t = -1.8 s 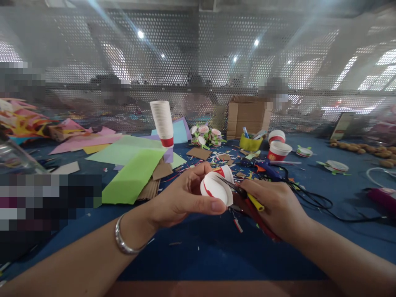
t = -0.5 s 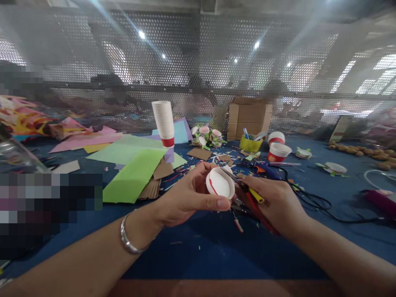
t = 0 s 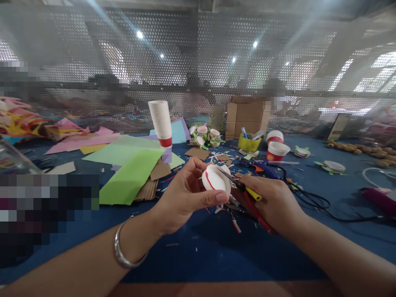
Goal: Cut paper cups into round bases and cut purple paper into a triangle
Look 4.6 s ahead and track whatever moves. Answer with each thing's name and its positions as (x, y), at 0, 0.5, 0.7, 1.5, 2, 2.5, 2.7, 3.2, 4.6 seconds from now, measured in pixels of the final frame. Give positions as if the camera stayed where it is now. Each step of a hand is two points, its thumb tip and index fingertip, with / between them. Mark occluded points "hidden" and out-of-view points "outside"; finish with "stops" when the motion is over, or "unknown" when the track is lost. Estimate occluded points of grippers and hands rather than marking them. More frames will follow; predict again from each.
round white paper cup base: (217, 181) (219, 181) (217, 178) (218, 183) (221, 186) (223, 194) (222, 193) (219, 188) (217, 192)
left hand: (231, 199)/(210, 176) (229, 188)/(217, 177) (225, 182)/(214, 177) (221, 180)/(217, 180) (222, 185)/(219, 184) (225, 191)/(222, 189) (223, 189)/(222, 188) (236, 213)/(219, 180) (227, 204)/(225, 189)
right hand: (245, 188)/(237, 190) (242, 188)/(236, 187) (236, 186)/(236, 187) (240, 188)/(242, 193) (241, 190)/(240, 193) (243, 192)/(241, 195) (244, 193)/(240, 193) (246, 189)/(241, 189) (245, 191)/(243, 195)

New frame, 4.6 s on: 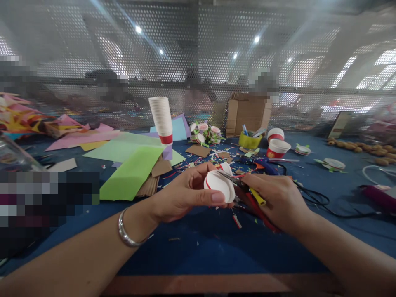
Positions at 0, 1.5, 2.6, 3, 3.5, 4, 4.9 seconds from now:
red and yellow scissors: (247, 189) (248, 186) (247, 184) (248, 184) (249, 184) (256, 176) (253, 180)
red and white paper cup: (225, 169) (225, 169) (224, 167) (225, 166) (219, 189) (228, 172) (213, 168)
round white paper cup base: (219, 187) (223, 186) (222, 182) (222, 182) (222, 178) (219, 175) (222, 174)
left hand: (229, 198)/(226, 184) (229, 197)/(221, 183) (223, 184)/(221, 177) (222, 183)/(227, 176) (221, 176)/(226, 174) (218, 169)/(222, 170) (222, 177)/(228, 169)
right hand: (245, 187)/(244, 191) (251, 186)/(245, 190) (248, 183)/(246, 189) (250, 184)/(249, 192) (252, 183)/(245, 187) (238, 176)/(258, 188) (233, 182)/(247, 188)

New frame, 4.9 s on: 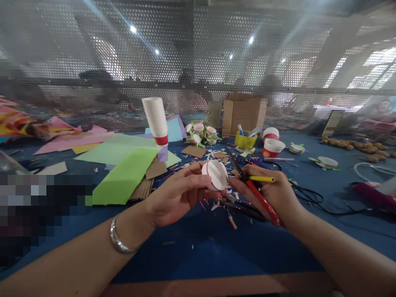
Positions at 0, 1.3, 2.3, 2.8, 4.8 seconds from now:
red and yellow scissors: (247, 181) (238, 186) (242, 187) (249, 181) (252, 201)
red and white paper cup: (207, 170) (221, 167) (219, 169) (219, 177) (206, 159)
round white paper cup base: (216, 176) (212, 175) (213, 181) (211, 186) (203, 213)
left hand: (215, 179)/(222, 170) (209, 178)/(218, 170) (212, 181)/(220, 182) (207, 184)/(215, 180) (201, 171)/(195, 164)
right hand: (228, 183)/(242, 189) (218, 212)/(232, 191) (236, 188)/(238, 191) (232, 178)/(252, 189) (247, 191)/(244, 183)

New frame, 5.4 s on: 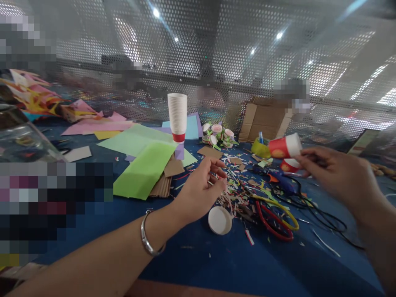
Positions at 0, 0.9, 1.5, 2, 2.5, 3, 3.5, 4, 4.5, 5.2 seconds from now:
red and yellow scissors: (269, 214) (269, 214) (269, 214) (269, 214) (269, 214) (269, 214) (269, 214) (269, 214) (269, 209) (277, 184)
red and white paper cup: (285, 148) (293, 161) (297, 161) stops
red and white paper cup: hidden hidden hidden (181, 99) (181, 100) (189, 77) (262, 188) (271, 199) (222, 154) (228, 157)
left hand: (227, 181)/(223, 170) (228, 184)/(223, 170) (205, 144)/(206, 144) (183, 98)/(180, 100) (183, 101)/(177, 99) (195, 63)/(182, 56) (265, 174)/(254, 176) (290, 213)/(272, 172) (234, 155)/(219, 143) (236, 156)/(226, 159)
right hand: (296, 158)/(295, 157) (304, 160)/(303, 161) (282, 175)/(282, 177) (283, 180)/(281, 181) (280, 182)/(279, 185) (279, 182)/(277, 185) (278, 188)/(273, 179) (283, 188)/(288, 192) (267, 209)/(266, 204) (274, 194)/(272, 180)

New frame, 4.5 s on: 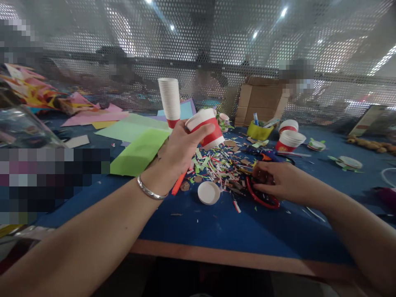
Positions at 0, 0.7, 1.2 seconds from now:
red and yellow scissors: (260, 186) (267, 161) (268, 154)
red and white paper cup: (206, 130) (213, 132) (237, 149)
left hand: (216, 128)/(204, 120) (220, 130)/(213, 136) (240, 157)/(231, 148)
right hand: (255, 184)/(255, 180) (260, 167)/(259, 156) (260, 159)/(264, 155)

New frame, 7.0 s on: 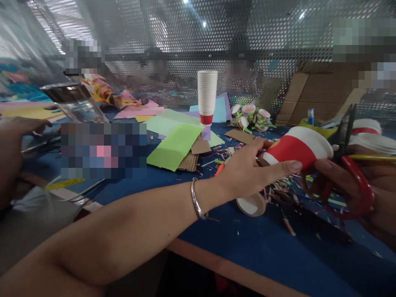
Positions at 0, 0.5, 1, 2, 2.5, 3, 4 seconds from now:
red and yellow scissors: (343, 165) hidden hidden (362, 164) (349, 175) (324, 183) (325, 186)
red and white paper cup: (297, 151) (301, 152) (299, 149) (283, 135) (278, 132) (285, 129) (296, 128)
left hand: (307, 166)/(281, 159) (312, 176)/(286, 161) (304, 163)/(285, 160) (279, 150)/(266, 138) (279, 152)/(265, 129) (285, 154)/(270, 124) (295, 145)/(271, 128)

